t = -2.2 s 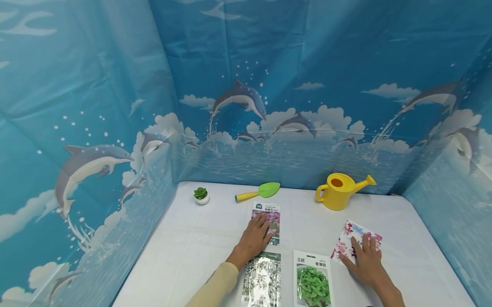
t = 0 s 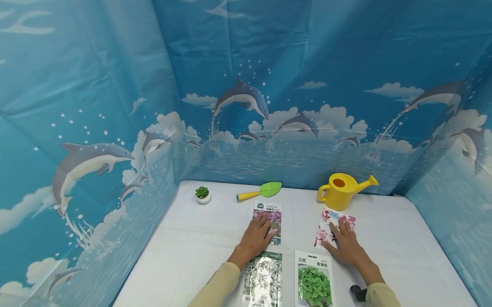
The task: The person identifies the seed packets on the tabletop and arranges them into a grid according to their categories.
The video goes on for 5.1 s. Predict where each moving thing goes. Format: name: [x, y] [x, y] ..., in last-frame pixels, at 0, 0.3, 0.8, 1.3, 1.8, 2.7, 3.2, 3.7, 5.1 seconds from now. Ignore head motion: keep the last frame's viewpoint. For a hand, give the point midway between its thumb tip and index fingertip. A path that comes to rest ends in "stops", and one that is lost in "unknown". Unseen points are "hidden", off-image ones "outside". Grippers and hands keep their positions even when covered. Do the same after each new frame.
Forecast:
white seed packet with pink blossoms: [334, 231] [332, 230] [325, 227] [318, 226] [312, 226] [308, 226] stops
left hand: [280, 228] [280, 227] [280, 227] [280, 228] [280, 228] [280, 228] [281, 228] [280, 228] [291, 255]
right hand: [333, 234] [330, 233] [323, 231] [316, 230] [310, 229] unknown

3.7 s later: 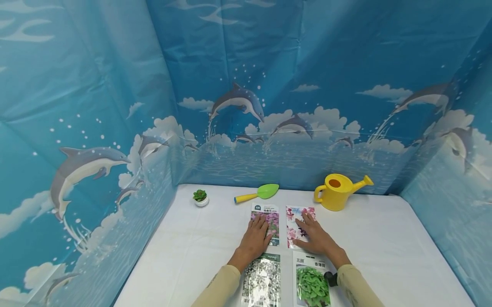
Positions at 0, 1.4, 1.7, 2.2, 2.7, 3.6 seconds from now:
left hand: [278, 229] [288, 256] [290, 271] [287, 278] unknown
right hand: [301, 230] [304, 263] [303, 274] [300, 276] stops

